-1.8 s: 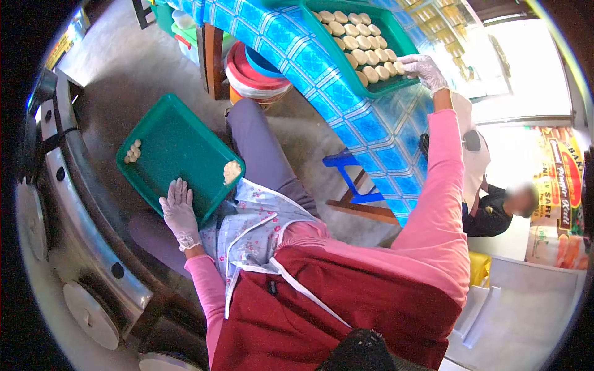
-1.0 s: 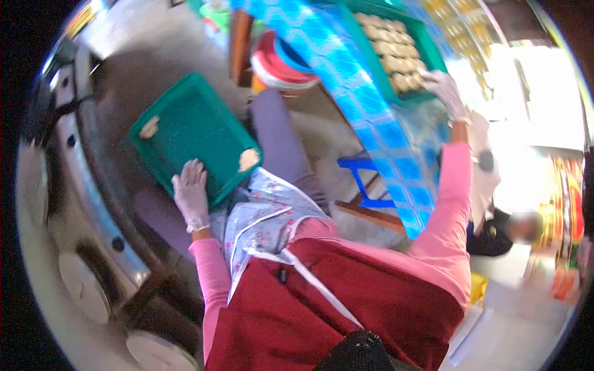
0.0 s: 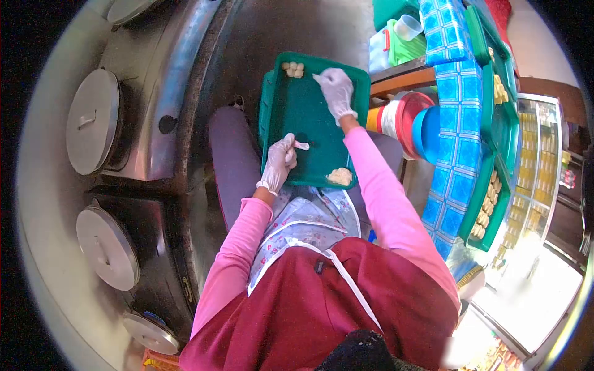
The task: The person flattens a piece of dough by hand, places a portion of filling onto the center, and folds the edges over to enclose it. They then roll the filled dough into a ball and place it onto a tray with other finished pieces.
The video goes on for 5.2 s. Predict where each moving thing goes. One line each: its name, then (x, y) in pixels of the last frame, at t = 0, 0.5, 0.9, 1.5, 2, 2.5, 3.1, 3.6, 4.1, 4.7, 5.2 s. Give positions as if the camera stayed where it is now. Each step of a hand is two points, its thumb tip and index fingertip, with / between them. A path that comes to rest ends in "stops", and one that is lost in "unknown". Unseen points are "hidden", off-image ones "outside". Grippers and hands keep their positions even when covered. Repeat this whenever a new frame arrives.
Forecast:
left hand: (289, 135)/(303, 146) (292, 134)/(302, 138) (322, 146)/(323, 123) (299, 141)/(298, 125) (296, 141)/(296, 125) (311, 131)/(307, 120) (320, 151)/(317, 144) (317, 158)/(319, 157) (301, 147)/(304, 141) (305, 148)/(307, 154) (317, 158)/(318, 156)
right hand: (314, 76)/(321, 79) (322, 114)/(322, 114) (325, 126)/(324, 131) (315, 98)/(316, 77) (312, 104)/(306, 80) (316, 142)/(314, 113) (316, 148)/(315, 126) (308, 158)/(308, 142) (309, 169)/(307, 136) (312, 167)/(309, 140) (321, 163)/(313, 140)

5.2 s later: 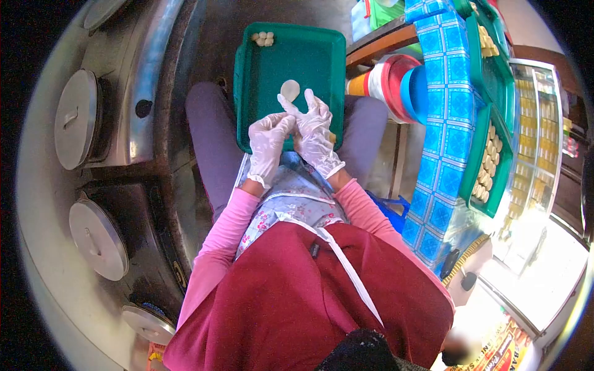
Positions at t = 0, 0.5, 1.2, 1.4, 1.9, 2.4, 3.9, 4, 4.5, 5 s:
left hand: (289, 117)/(291, 116) (279, 116)/(285, 121) (283, 122)/(285, 125) (290, 122)/(288, 113) (296, 131)/(294, 130) (301, 136)/(299, 142) (301, 151)/(295, 153) (300, 145)/(291, 146) (301, 139)/(303, 145) (299, 140)/(300, 148)
right hand: (295, 123)/(282, 99) (298, 127)/(278, 102) (294, 130)/(278, 110) (295, 129)/(285, 111) (298, 129)/(297, 101) (289, 138)/(291, 100) (295, 137)/(287, 107) (297, 135)/(288, 106) (295, 136)/(283, 111) (289, 137)/(277, 111)

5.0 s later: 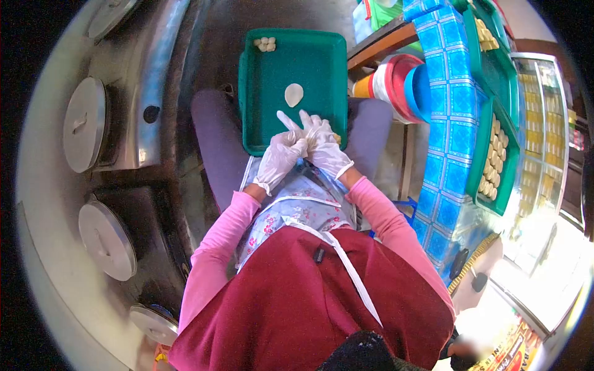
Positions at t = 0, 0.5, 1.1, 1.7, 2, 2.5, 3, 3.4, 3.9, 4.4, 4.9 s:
left hand: (303, 142)/(304, 150) (290, 113)/(301, 118) (286, 107)/(294, 108) (292, 102)/(302, 104) (295, 114)/(303, 123) (303, 115)/(309, 121) (253, 102)/(298, 93) (278, 112)/(300, 94) (319, 168)/(291, 94) (305, 155)/(303, 97) (301, 147)/(309, 115)
right hand: (294, 139)/(281, 114) (294, 124)/(304, 105) (288, 131)/(317, 103) (291, 139)/(299, 110) (295, 147)/(295, 121) (292, 137)/(286, 113) (309, 128)/(308, 116) (297, 121)/(295, 118) (298, 130)/(293, 129) (302, 127)/(298, 120) (298, 134)/(299, 131)

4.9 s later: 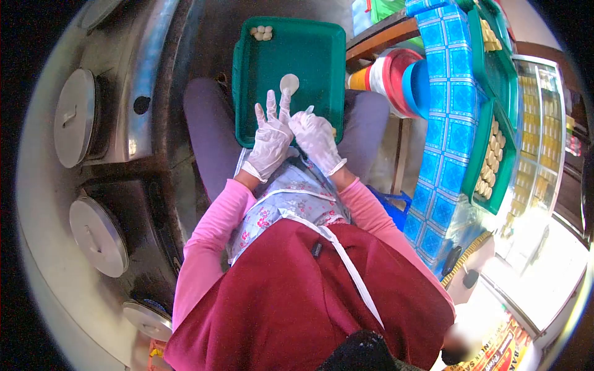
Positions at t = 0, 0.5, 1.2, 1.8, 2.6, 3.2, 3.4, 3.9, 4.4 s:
left hand: (296, 139)/(305, 107) (303, 139)/(298, 101) (301, 143)/(299, 105) (324, 168)/(307, 106) (324, 169)/(307, 103) (318, 169)/(315, 108) (320, 168)/(312, 107) (318, 169)/(318, 112) (320, 172)/(310, 108)
right hand: (293, 126)/(294, 122) (298, 123)/(296, 112) (297, 132)/(294, 129) (308, 124)/(305, 127) (305, 128)/(303, 130) (313, 120)/(311, 122) (316, 117)/(312, 117) (316, 117)/(318, 121) (304, 131)/(299, 122)

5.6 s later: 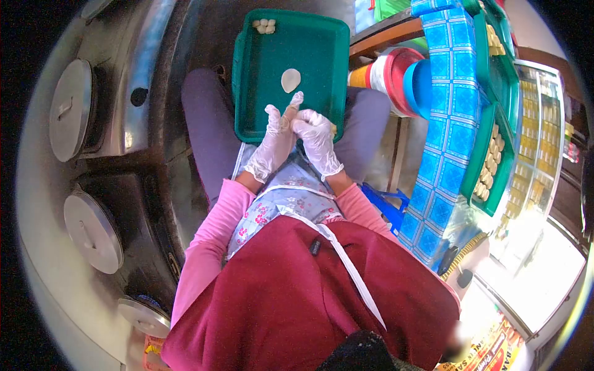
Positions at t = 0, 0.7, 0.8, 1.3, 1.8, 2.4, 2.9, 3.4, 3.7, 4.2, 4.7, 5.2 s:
yellow filling portion: hidden hidden hidden hidden hidden hidden hidden hidden hidden hidden (493, 53) (495, 72)
left hand: (266, 104)/(303, 97) (276, 101)/(274, 87) (286, 101)/(283, 77) (295, 105)/(287, 78) (279, 105)/(273, 83) (279, 102)/(271, 79) (304, 101)/(296, 71) (302, 96)/(292, 74) (279, 88)/(273, 88) (279, 86)/(274, 87) (283, 81)/(278, 82) (288, 79)/(273, 66)
right hand: (291, 124)/(292, 127) (294, 113)/(294, 103) (301, 95)/(303, 81) (309, 98)/(297, 76) (287, 52)/(278, 28) (292, 66)/(290, 38) (322, 75)/(316, 52) (497, 54)/(507, 55) (486, 47)/(511, 46) (495, 56)/(516, 58) (491, 48)/(512, 53) (496, 67)/(515, 66)

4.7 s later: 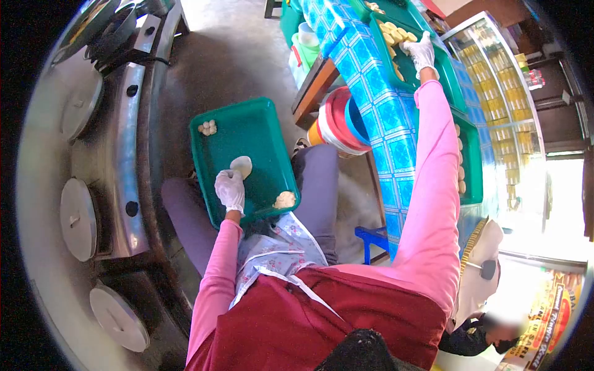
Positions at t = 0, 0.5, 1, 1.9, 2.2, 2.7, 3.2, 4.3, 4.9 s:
yellow filling portion: (405, 46) (416, 64) (414, 60) (409, 56) (424, 76) hidden hidden (240, 167) (238, 164)
left hand: (236, 171)/(234, 173) (238, 168)/(225, 161) (239, 171)/(225, 164) (238, 171)/(227, 163) (238, 172)/(227, 163) (239, 172)/(227, 163) (238, 171)/(226, 163) (233, 167)/(230, 164) (235, 173)/(236, 168)
right hand: (400, 44)/(422, 32) (413, 59)/(432, 44) (410, 54)/(427, 41) (410, 50)/(428, 31) (423, 72)/(441, 57) (404, 73)/(423, 58) (408, 45)/(419, 36) (238, 172)/(237, 165) (238, 167)/(238, 163)

